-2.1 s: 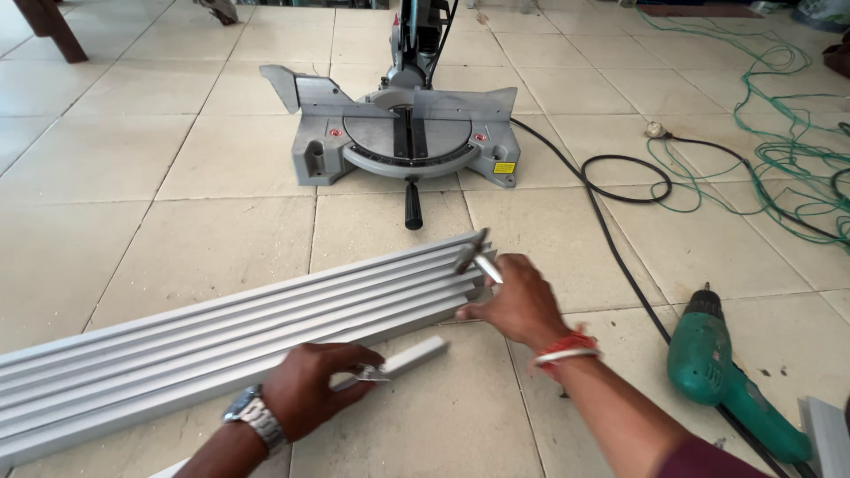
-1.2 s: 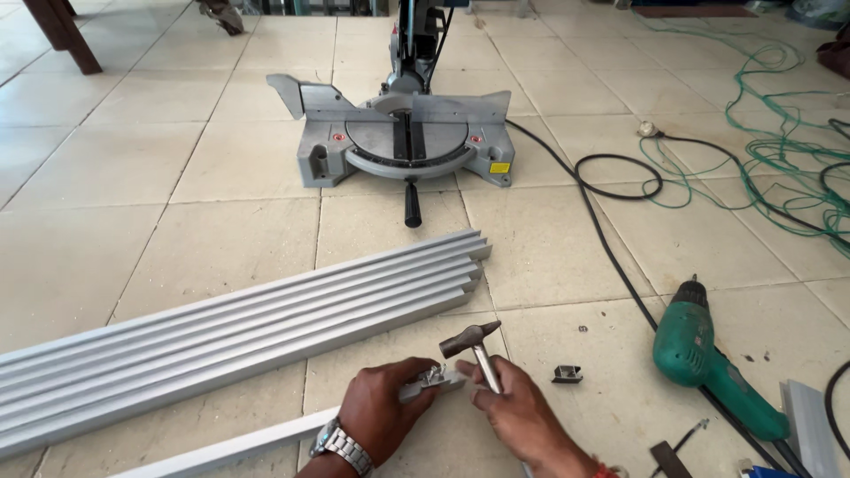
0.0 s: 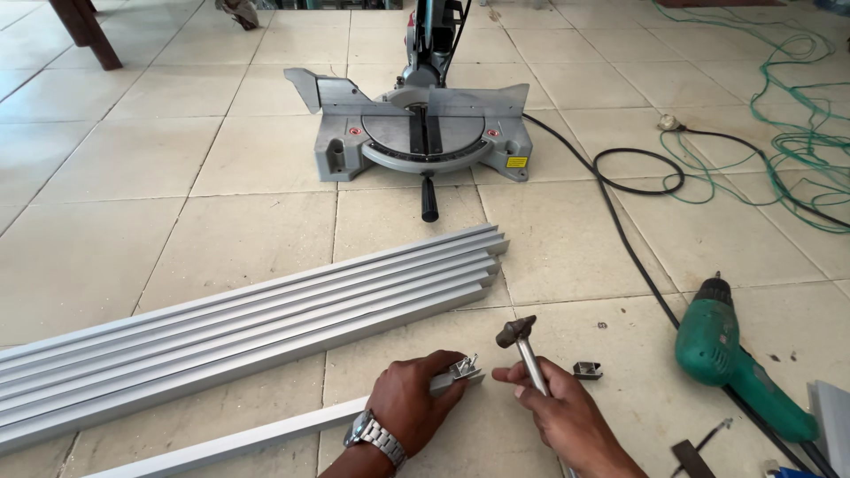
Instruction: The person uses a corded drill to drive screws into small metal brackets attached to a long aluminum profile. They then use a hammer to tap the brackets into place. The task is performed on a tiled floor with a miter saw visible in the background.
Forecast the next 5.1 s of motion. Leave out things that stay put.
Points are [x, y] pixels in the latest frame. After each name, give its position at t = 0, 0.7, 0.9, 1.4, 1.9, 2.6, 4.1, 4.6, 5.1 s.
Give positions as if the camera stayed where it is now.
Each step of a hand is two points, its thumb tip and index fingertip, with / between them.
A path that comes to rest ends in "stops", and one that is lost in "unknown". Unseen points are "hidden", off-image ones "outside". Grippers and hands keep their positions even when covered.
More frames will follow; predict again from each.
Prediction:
small hammer with steel handle: [539, 382] [531, 396] [537, 389] [517, 381] [520, 382] [534, 380] [590, 421] [599, 434] [599, 434]
long single aluminum profile: [276, 432] [246, 437] [240, 439] [244, 437] [241, 438] [247, 433] [234, 437] [251, 434] [241, 435]
right hand: [518, 386]/[512, 384] [502, 396]/[507, 392] [501, 395]/[516, 384] [487, 386]/[496, 378] [490, 382]/[501, 381] [502, 380]/[509, 376] [539, 372]/[538, 359] [482, 372]/[488, 351] [481, 366]/[482, 360]

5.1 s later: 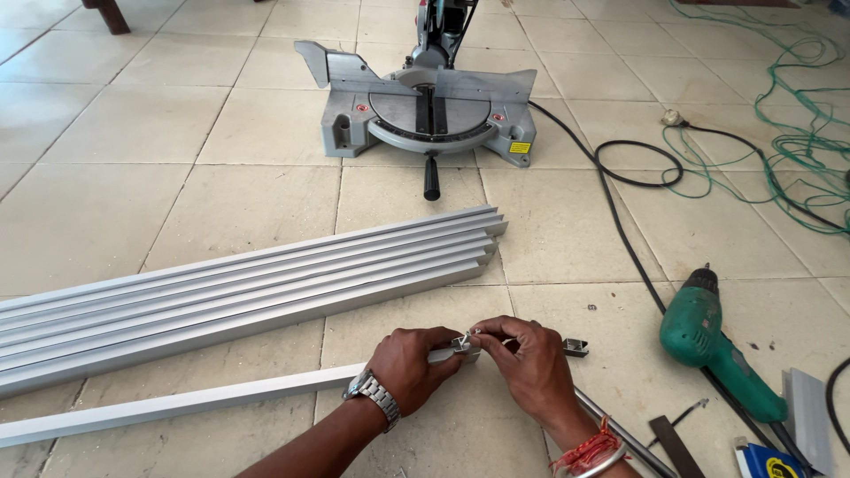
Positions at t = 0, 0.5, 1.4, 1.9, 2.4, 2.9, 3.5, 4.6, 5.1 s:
right hand: [474, 340]/[474, 334] [478, 342]/[477, 337] [463, 347]/[464, 340] [493, 338]/[489, 330] [490, 351]/[486, 342] [478, 346]/[482, 336] [474, 342]/[476, 339] [474, 341]/[476, 333] [491, 348]/[488, 340]

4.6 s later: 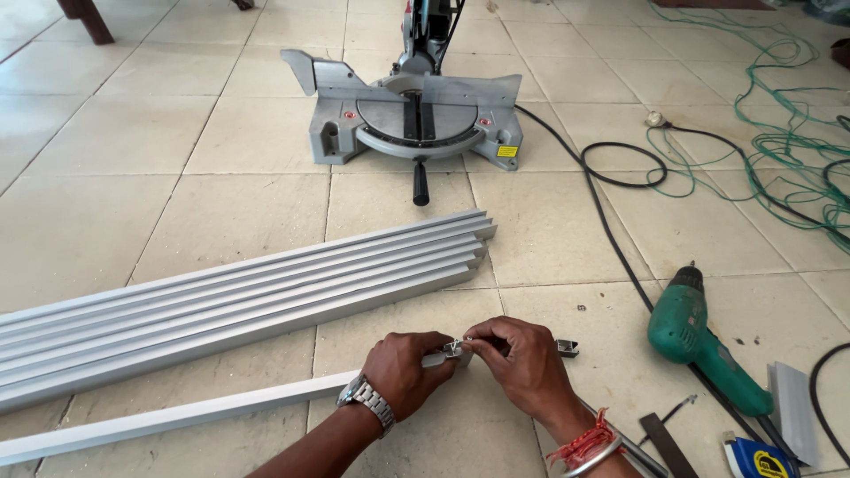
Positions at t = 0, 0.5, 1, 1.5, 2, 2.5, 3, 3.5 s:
right hand: [467, 345]/[468, 337] [483, 352]/[480, 343] [486, 331]/[475, 318] [474, 343]/[464, 332] [469, 342]/[465, 338] [466, 343]/[463, 334] [458, 346]/[456, 340] [457, 342]/[458, 331]

